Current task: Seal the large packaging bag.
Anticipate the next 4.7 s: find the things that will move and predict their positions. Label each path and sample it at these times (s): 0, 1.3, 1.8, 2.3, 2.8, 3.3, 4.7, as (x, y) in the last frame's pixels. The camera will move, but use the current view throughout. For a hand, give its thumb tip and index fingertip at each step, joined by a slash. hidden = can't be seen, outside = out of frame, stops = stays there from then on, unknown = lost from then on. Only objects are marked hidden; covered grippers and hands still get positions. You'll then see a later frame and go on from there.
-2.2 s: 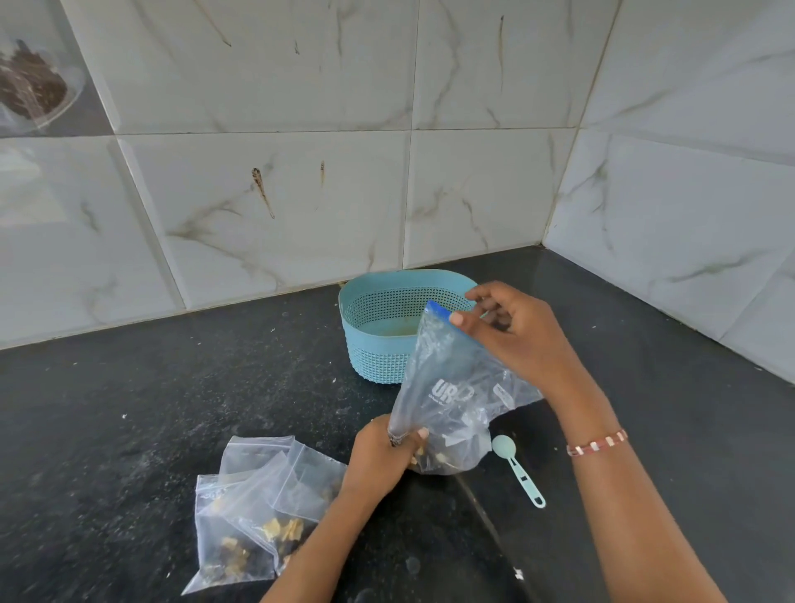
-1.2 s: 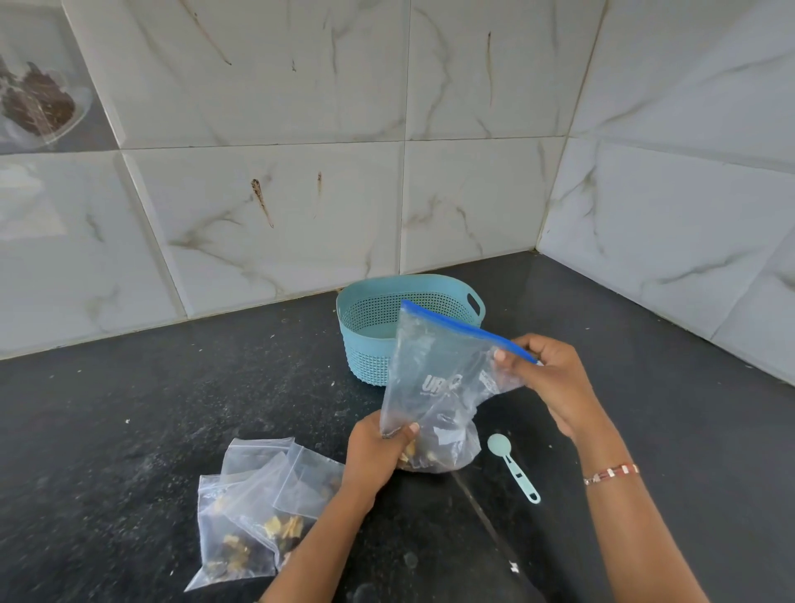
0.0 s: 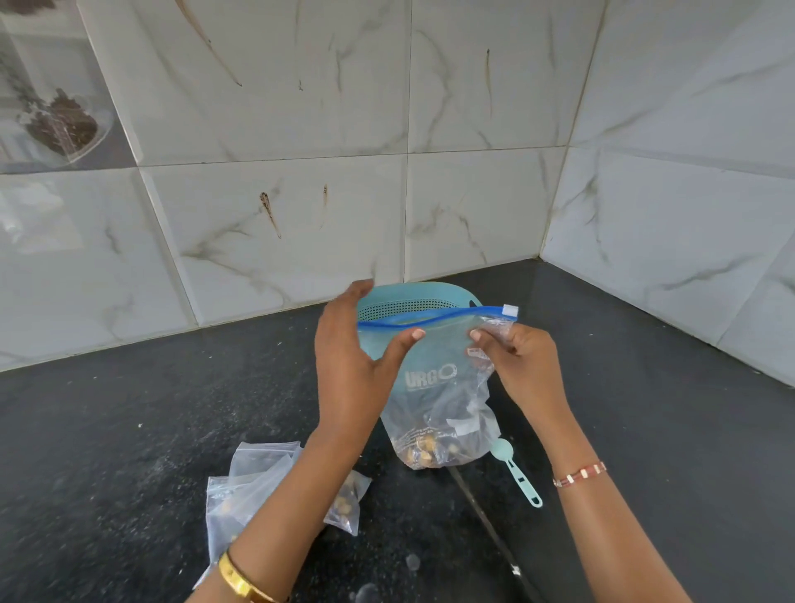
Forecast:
large zip bag with blue seal: (435, 388) (414, 386) (411, 388) (424, 388) (444, 381) (427, 380) (418, 384)
left hand: (422, 324)/(372, 282) (446, 289)/(447, 286) (447, 284)/(443, 282) (443, 325)/(420, 324) (409, 335)/(395, 332) (423, 396)/(421, 380) (374, 350)/(383, 349)
right hand: (475, 328)/(470, 327) (454, 374)/(439, 379) (457, 386)/(443, 421) (478, 353)/(462, 365) (489, 332)/(528, 299) (440, 306)/(440, 307) (464, 327)/(473, 319)

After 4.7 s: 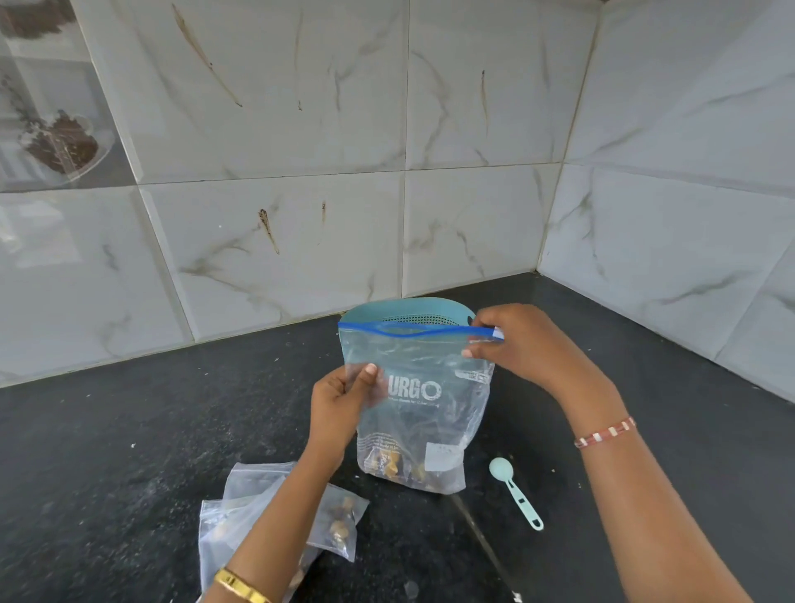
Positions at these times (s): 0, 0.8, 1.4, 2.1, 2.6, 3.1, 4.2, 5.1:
large zip bag with blue seal: (416, 404) (418, 414) (417, 412) (429, 395) (438, 393) (431, 388) (442, 423) (429, 493)
left hand: (371, 369)/(381, 368) (443, 326)/(442, 310) (464, 325)/(460, 314) (378, 315)/(377, 312) (385, 358)/(383, 336) (382, 367)/(396, 386) (383, 405)/(386, 421) (418, 482)/(409, 431)
right hand: (462, 346)/(471, 337) (457, 333)/(473, 327) (467, 333)/(469, 333) (503, 323)/(505, 322) (487, 348)/(488, 337) (467, 372)/(457, 381) (491, 401)/(525, 435) (438, 494)/(441, 433)

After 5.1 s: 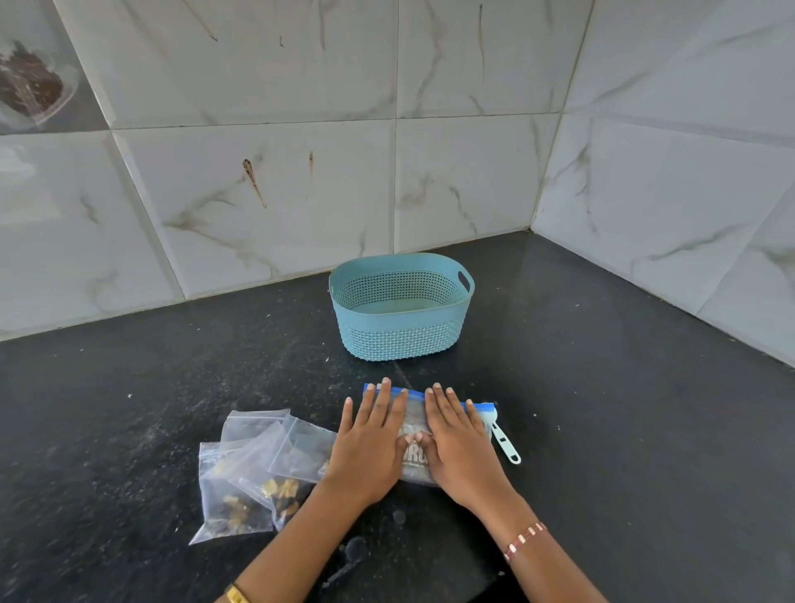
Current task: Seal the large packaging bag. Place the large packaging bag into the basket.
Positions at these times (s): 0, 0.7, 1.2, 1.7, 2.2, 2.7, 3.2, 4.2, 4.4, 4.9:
large zip bag with blue seal: (417, 435) (415, 434) (416, 425) (424, 409) (424, 346) (431, 333) (417, 310) (397, 294) stops
left hand: (407, 425)/(399, 379) (374, 410)/(368, 417) (396, 408)/(400, 411) (391, 346)/(402, 345) (373, 304)/(402, 319) (389, 329)/(397, 316) (381, 285)/(386, 282) (355, 278)/(365, 269) (349, 277)/(363, 268) (342, 272)/(355, 264)
right hand: (425, 434)/(430, 381) (427, 440)/(422, 412) (430, 427)/(427, 405) (406, 364)/(398, 357) (432, 325)/(431, 315) (463, 317)/(463, 306) (456, 294)/(455, 288) (434, 269)/(433, 269) (439, 267)/(430, 260) (438, 274)/(425, 268)

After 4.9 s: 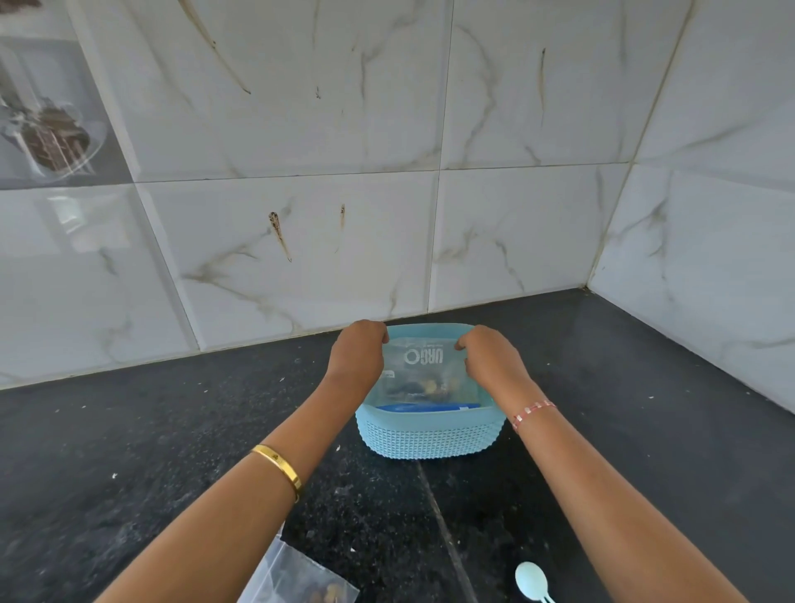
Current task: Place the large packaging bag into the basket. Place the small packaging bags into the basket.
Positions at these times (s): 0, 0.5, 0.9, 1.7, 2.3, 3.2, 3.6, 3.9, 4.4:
large zip bag with blue seal: (426, 374) (418, 367) (427, 355) stops
small clear bag of nuts: (308, 579) (308, 579) (308, 579) outside (326, 578) (417, 506) (435, 440) (466, 350) (455, 384)
small clear bag of nuts: hidden hidden hidden outside outside (344, 566) (354, 479) (389, 374) (412, 386)
left hand: (364, 344)/(380, 334) (373, 344)/(375, 326) (278, 462)/(285, 443) (202, 591)/(202, 567) (274, 551)/(286, 546) (362, 491)/(370, 478) (375, 419)/(378, 408) (392, 333)/(395, 330) (395, 365)/(407, 361)
right hand: (477, 354)/(461, 342) (448, 348)/(443, 331) (306, 513)/(313, 493) outside/(270, 574) (310, 568)/(311, 562) (403, 488)/(399, 487) (427, 413)/(425, 405) (468, 327)/(467, 321) (461, 370)/(453, 366)

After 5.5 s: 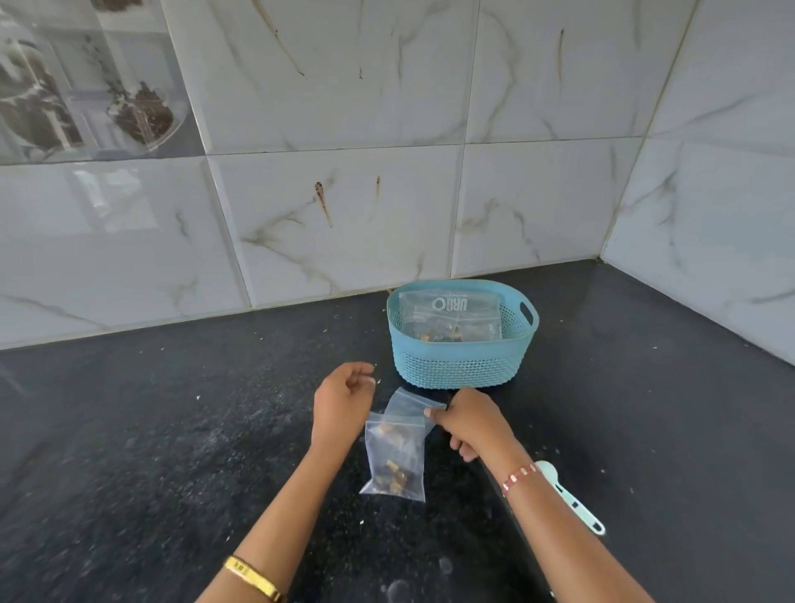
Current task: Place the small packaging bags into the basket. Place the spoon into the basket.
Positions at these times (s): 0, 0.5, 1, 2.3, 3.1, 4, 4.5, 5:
small clear bag of nuts: (395, 458) (396, 460) (394, 449) (452, 324) (442, 332) (435, 329) stops
small clear bag of nuts: (411, 412) (406, 412) (415, 390) (481, 328) (473, 334) (491, 322) (483, 328) (483, 328)
left hand: (366, 376)/(371, 366) (382, 446)/(390, 435) (379, 420)/(388, 426) (433, 314)/(443, 300) (440, 321)/(445, 323) (475, 300)/(480, 296) (536, 437)/(548, 418) (540, 480)/(552, 453)
right hand: (426, 409)/(449, 418) (420, 422)/(432, 426) (420, 404)/(425, 396) (502, 323)/(490, 321) (496, 330)/(484, 331) (511, 293)/(505, 290) (560, 440)/(566, 439) (566, 512)/(574, 500)

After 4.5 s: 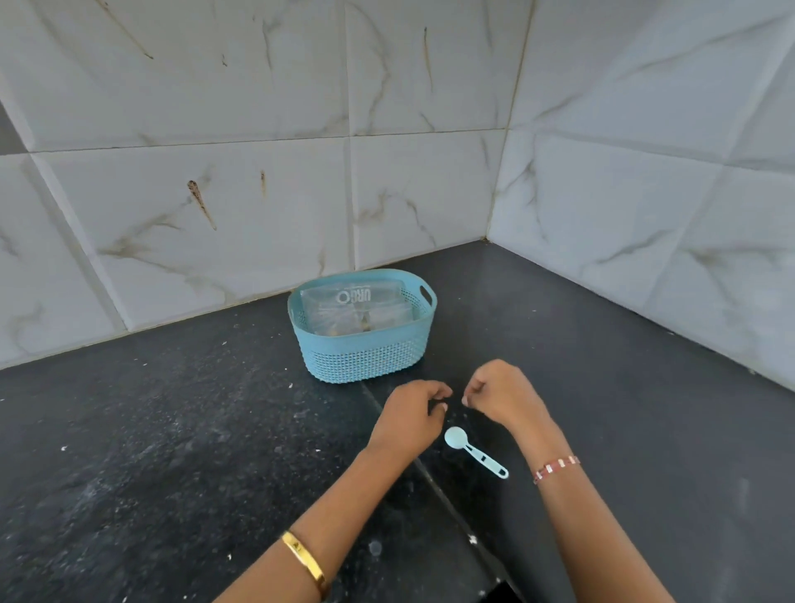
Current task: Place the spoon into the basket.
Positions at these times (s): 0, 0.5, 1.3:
light blue plastic spoon: (475, 453) (471, 457) (387, 395)
left hand: (443, 406)/(452, 387) (451, 444)/(459, 417) (374, 394)/(373, 392)
right hand: (465, 404)/(469, 402) (476, 466)/(482, 454) (401, 387)/(392, 388)

